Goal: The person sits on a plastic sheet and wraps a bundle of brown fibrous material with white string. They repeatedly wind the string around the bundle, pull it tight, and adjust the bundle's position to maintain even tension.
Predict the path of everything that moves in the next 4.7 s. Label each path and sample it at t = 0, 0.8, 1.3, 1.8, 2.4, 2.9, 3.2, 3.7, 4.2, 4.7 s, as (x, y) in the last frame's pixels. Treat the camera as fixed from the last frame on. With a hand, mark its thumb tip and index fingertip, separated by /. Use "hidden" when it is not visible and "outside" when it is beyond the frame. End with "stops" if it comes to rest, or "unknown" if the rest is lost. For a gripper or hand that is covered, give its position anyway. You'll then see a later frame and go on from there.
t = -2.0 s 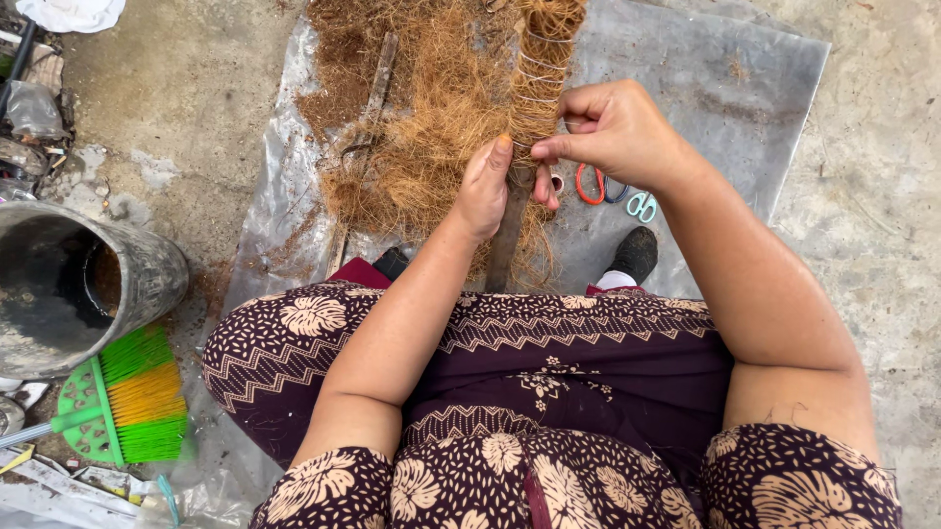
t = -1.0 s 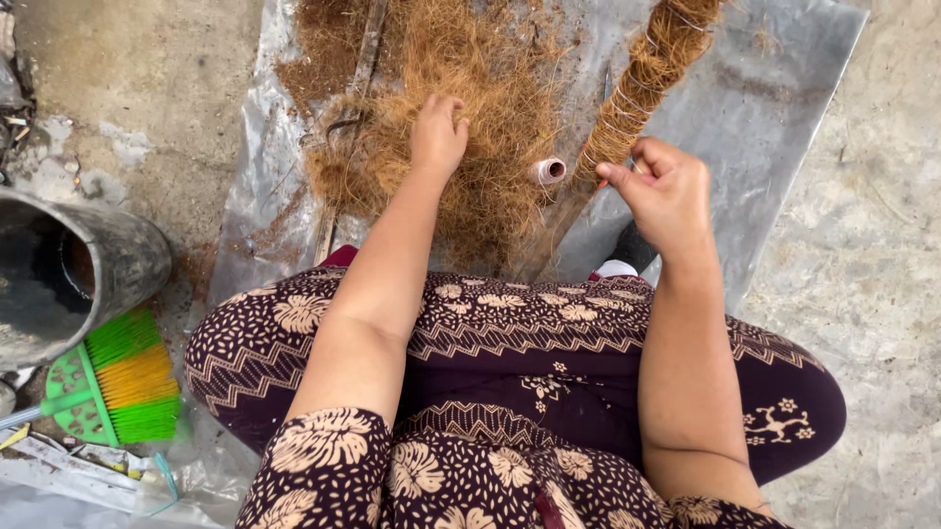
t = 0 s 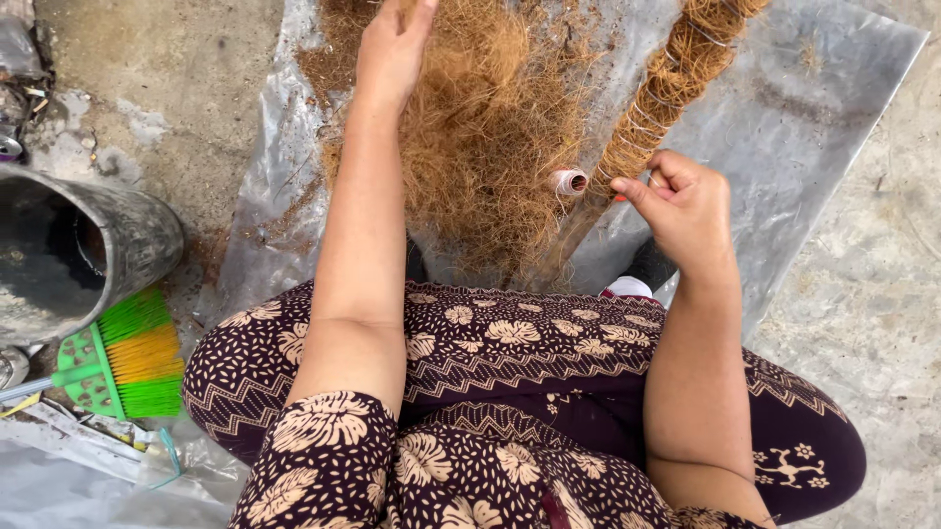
coir-wrapped wooden pole: (635, 135) (639, 154) (655, 161) (642, 158) (650, 156) (671, 156) (652, 148) (613, 138) (586, 121) (574, 113)
clump of loose coconut fiber: (448, 51) (447, 115) (428, 57) (449, 50) (449, 115) (466, 99) (502, 85) (485, 57) (526, 102) (552, 71)
white string: (632, 144) (636, 157) (650, 166) (639, 161) (645, 163) (659, 172) (640, 162) (610, 141) (590, 112) (582, 97)
left hand: outside (467, 184)/(447, 109) (388, 38)/(371, 18) (445, 92)/(443, 81) (475, 150)/(442, 128) (440, 135)/(461, 95) (469, 91)/(468, 94) (457, 13)/(437, 10) (513, 42)/(490, 53) (549, 72)/(536, 44)
right hand: (616, 181)/(658, 197) (626, 188)/(659, 198) (634, 201)/(676, 218) (627, 195)/(670, 210) (630, 199)/(673, 215) (632, 215)/(688, 234) (622, 204)/(680, 220) (599, 180)/(635, 188) (575, 153)/(595, 134) (564, 143)/(576, 114)

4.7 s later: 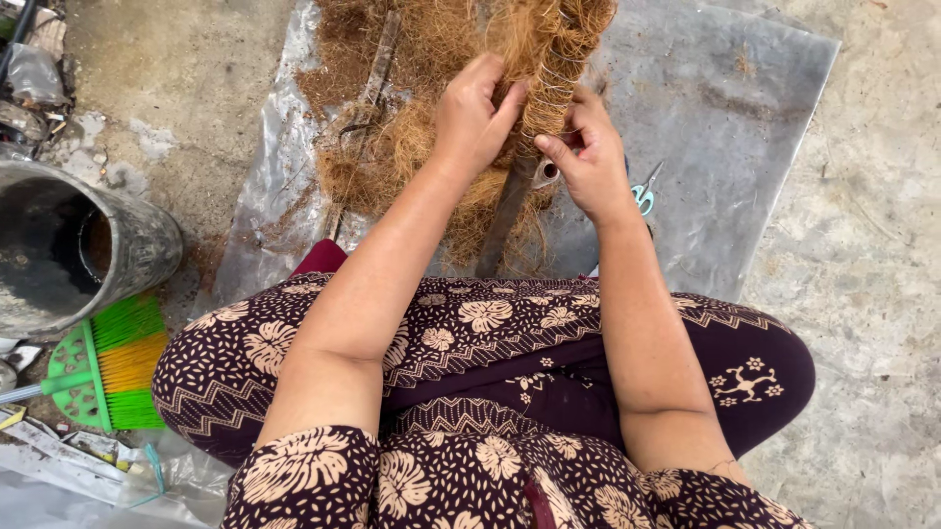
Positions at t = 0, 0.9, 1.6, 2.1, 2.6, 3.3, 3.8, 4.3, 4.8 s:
coir-wrapped wooden pole: (544, 115) (544, 117) (550, 111) (570, 107) (603, 104) (610, 105) (603, 110) (596, 115) (583, 117)
clump of loose coconut fiber: (515, 44) (482, 76) (471, 63) (463, 53) (552, 92) (527, 87) (528, 93) (514, 93) (529, 114)
white string: (550, 100) (547, 114) (556, 94) (581, 83) (634, 67) (637, 68) (624, 76) (610, 85) (602, 83)
left hand: (520, 82)/(507, 59) (436, 30)/(434, 24) unknown
right hand: (537, 141)/(546, 116) (536, 151)/(543, 135) (542, 138)/(550, 123) (567, 120)/(575, 101) (616, 96)/(624, 74) (623, 98)/(633, 75) (610, 107)/(620, 85) (599, 118)/(607, 94) (592, 108)/(596, 90)

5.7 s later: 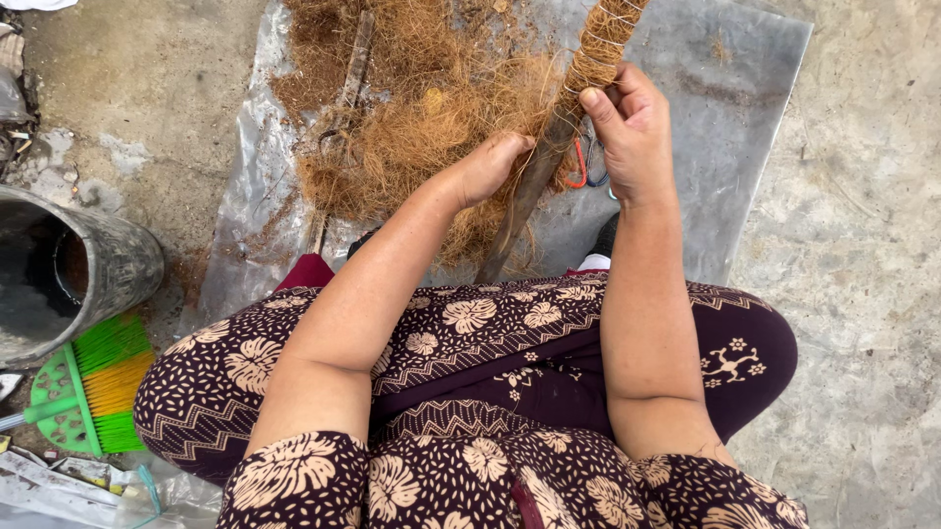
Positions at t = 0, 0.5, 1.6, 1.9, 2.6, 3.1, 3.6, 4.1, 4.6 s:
clump of loose coconut fiber: (520, 115) (523, 111) (539, 117) (540, 111) (536, 117) (549, 140) (551, 139) (514, 151) (518, 144)
white string: (593, 65) (589, 67) (584, 70) (582, 67) (567, 79) (610, 68) (623, 65) (600, 77) (617, 59)
left hand: (523, 139)/(535, 158) (531, 140)/(547, 145) (552, 120)/(571, 106) (570, 127)/(564, 91) (565, 129)/(547, 71) (508, 155)/(529, 129) (483, 120)/(505, 127) (468, 107)/(504, 125) (489, 158)/(494, 143)
right hand: (585, 91)/(587, 66) (579, 96)/(584, 72) (577, 101)/(577, 73) (574, 96)/(573, 67) (554, 116)/(562, 92) (589, 98)/(600, 72) (599, 94)/(613, 72) (575, 113)/(589, 75) (590, 84)/(609, 67)

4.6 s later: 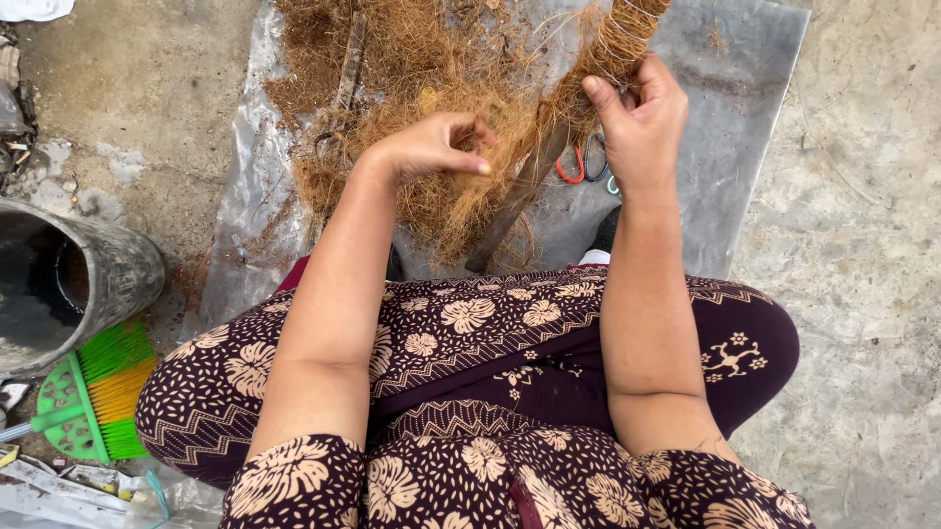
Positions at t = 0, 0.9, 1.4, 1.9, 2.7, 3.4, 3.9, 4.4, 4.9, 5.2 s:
coir-wrapped wooden pole: (573, 103) (568, 98) (553, 99) (547, 94) (543, 98) (557, 94) (535, 95) (506, 89) (517, 91) (522, 90)
clump of loose coconut fiber: (515, 141) (549, 130) (540, 137) (524, 130) (523, 130) (527, 126) (524, 125) (502, 114) (510, 116) (515, 115)
white string: (612, 53) (596, 58) (574, 64) (559, 71) (556, 77) (567, 73) (548, 87) (548, 89) (560, 89) (567, 93)
left hand: (486, 156)/(491, 141) (571, 154)/(554, 117) (536, 112)/(531, 79) (496, 109)/(505, 81) (501, 105)/(505, 89) (532, 124)/(507, 27) (538, 131)/(527, 72) (513, 118)/(484, 53) (525, 131)/(490, 67) (527, 133)/(508, 83)
right hand: (585, 79)/(604, 61) (574, 82)/(596, 77) (554, 93)/(578, 92) (534, 105)/(549, 83) (522, 134)/(552, 94) (542, 110)/(557, 73) (542, 122)/(552, 80) (573, 97)/(591, 104) (660, 113)/(646, 128) (592, 85)/(606, 94)

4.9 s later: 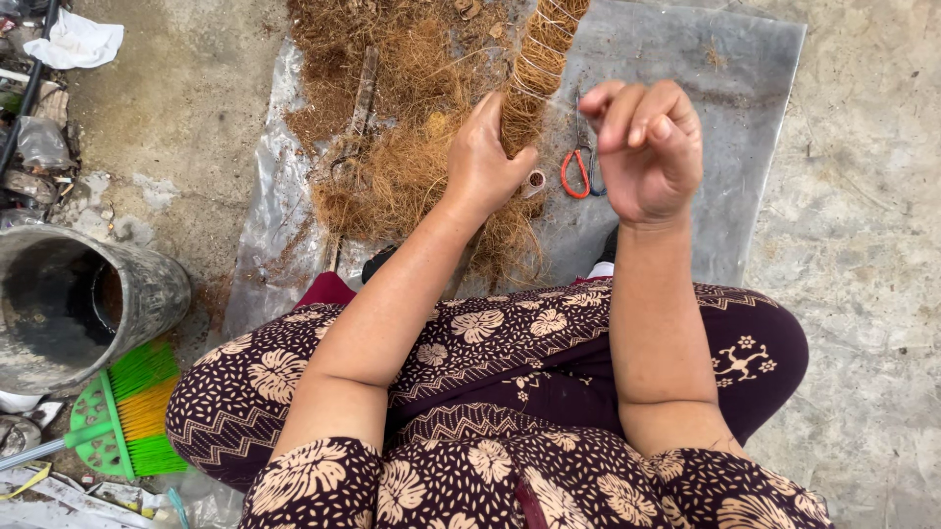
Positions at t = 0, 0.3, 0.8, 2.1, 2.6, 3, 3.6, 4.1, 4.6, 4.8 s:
coir-wrapped wooden pole: (522, 112) (526, 110) (529, 109) (543, 129) (545, 115) (533, 110) (527, 110) (535, 111) (528, 105) (516, 103)
clump of loose coconut fiber: (516, 135) (520, 134) (521, 136) (527, 164) (529, 154) (523, 157) (523, 158) (522, 161) (517, 159) (512, 159)
white string: (559, 106) (567, 111) (540, 109) (555, 111) (554, 100) (545, 112) (540, 114) (553, 113) (552, 112) (540, 116)
left hand: (531, 150)/(495, 90) (532, 150)/(512, 105) (538, 146)/(511, 106) (523, 188)/(549, 157) (529, 159)/(552, 114) (534, 132)/(545, 94) (543, 131)/(548, 109) (543, 137)/(551, 104) (534, 122)/(543, 112) (530, 114)/(538, 110)
right hand: (656, 124)/(644, 140) (591, 102)/(605, 110) (545, 123)/(562, 133) (552, 132)/(544, 107) (558, 116)/(551, 104) (557, 116)/(585, 107) (563, 127)/(571, 89) (567, 118)/(572, 118) (565, 114)/(589, 109) (558, 121)/(578, 121)

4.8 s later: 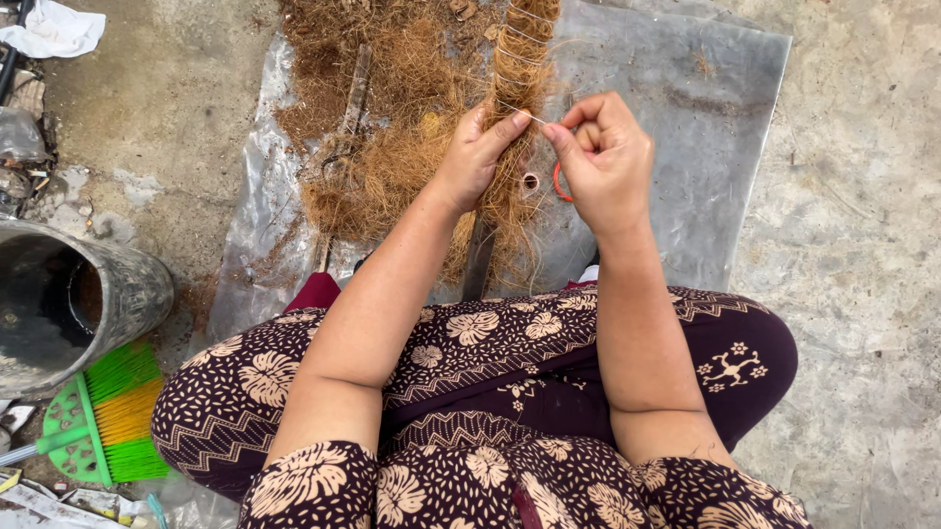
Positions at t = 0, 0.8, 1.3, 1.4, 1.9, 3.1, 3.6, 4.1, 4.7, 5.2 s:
coir-wrapped wooden pole: (510, 106) (563, 135) (558, 103) (540, 104) (511, 100) (570, 115) (582, 109) (560, 113) (546, 118) (568, 112)
clump of loose coconut fiber: (506, 162) (521, 192) (523, 168) (515, 166) (505, 162) (521, 165) (553, 137) (527, 147) stops
white string: (535, 119) (586, 147) (564, 124) (557, 110) (551, 116) (603, 76) (608, 75) (580, 82) (566, 86) (589, 80)
left hand: (524, 116)/(532, 113) (535, 153)/(566, 165) (543, 133)/(554, 108) (532, 118)/(542, 97) (518, 105)/(528, 87) (478, 135)/(528, 87) (549, 145)/(527, 132) (518, 108)/(505, 108) (514, 106)/(504, 109) (481, 96)/(472, 59)
right hand: (553, 125)/(572, 125) (564, 155)/(551, 140) (558, 115)/(574, 101) (565, 122)/(583, 111) (627, 154)/(611, 165) (584, 110)/(592, 112) (585, 103)/(593, 108) (557, 117)/(564, 113) (532, 155)/(575, 153) (553, 128)/(565, 119)

